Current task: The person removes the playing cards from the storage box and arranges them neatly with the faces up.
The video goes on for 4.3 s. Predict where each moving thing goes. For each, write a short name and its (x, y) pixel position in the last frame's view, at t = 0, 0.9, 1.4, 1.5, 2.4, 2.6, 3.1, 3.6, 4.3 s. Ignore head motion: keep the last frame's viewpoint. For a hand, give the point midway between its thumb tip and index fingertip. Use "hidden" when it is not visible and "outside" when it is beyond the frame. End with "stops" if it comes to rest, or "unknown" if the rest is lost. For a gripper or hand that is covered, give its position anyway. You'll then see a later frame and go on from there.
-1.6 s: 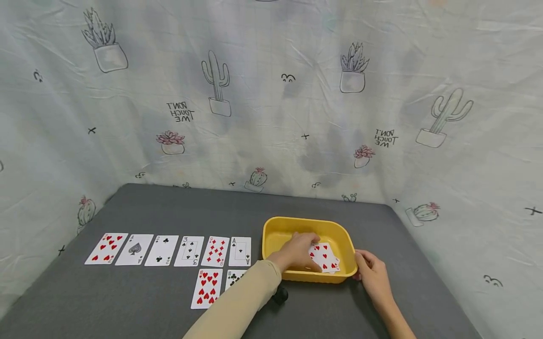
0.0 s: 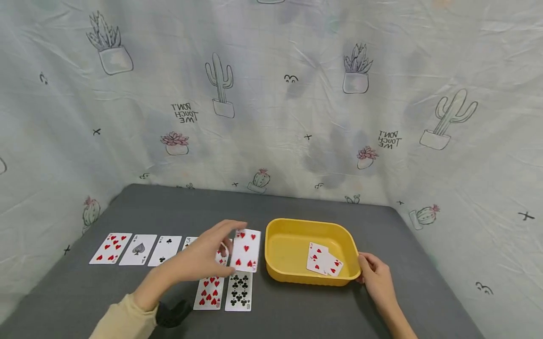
five of hearts playing card: (246, 250) (182, 287) stops
left hand: (239, 250) (170, 284) (171, 285) (171, 284) (173, 281) (172, 281) (187, 262) (283, 243) (326, 250)

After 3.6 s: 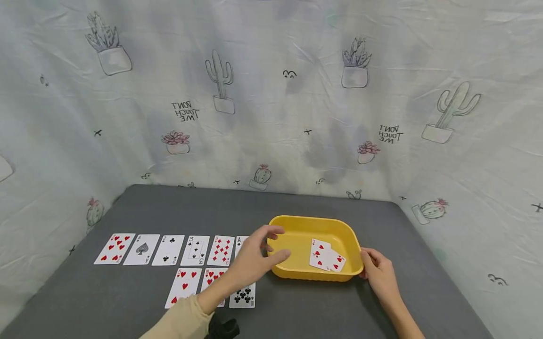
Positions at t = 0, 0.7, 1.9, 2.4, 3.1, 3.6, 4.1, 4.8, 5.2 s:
four of hearts playing card: (320, 254) (321, 259) (307, 249) (310, 253) (315, 254) (318, 247) (300, 232) (203, 258) (157, 282)
left hand: (284, 243) (327, 248) (312, 243) (309, 252) (310, 250) (313, 245) (292, 232) (192, 258) (144, 283)

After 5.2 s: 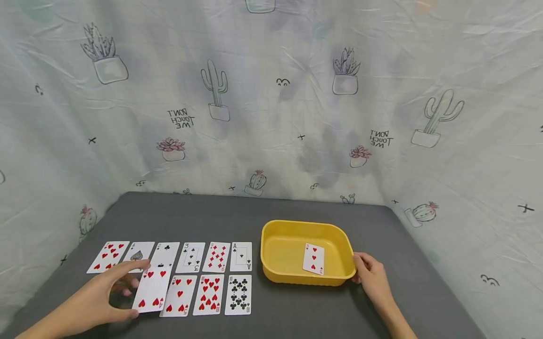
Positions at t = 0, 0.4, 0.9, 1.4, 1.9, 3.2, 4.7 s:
four of hearts playing card: (153, 288) (145, 300) (148, 297) stops
left hand: (140, 290) (132, 300) (136, 297) (158, 277) (276, 245) (306, 258) (310, 261)

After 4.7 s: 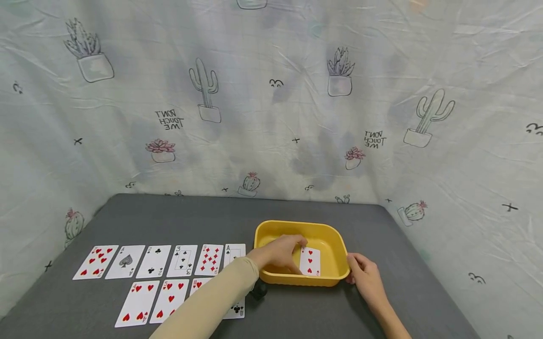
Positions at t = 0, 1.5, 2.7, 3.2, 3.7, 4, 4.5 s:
three of hearts playing card: (311, 261) (247, 257) (112, 298) (107, 302) stops
left hand: (303, 262) (237, 259) (96, 302) (92, 304) (89, 303) (86, 303) (86, 297)

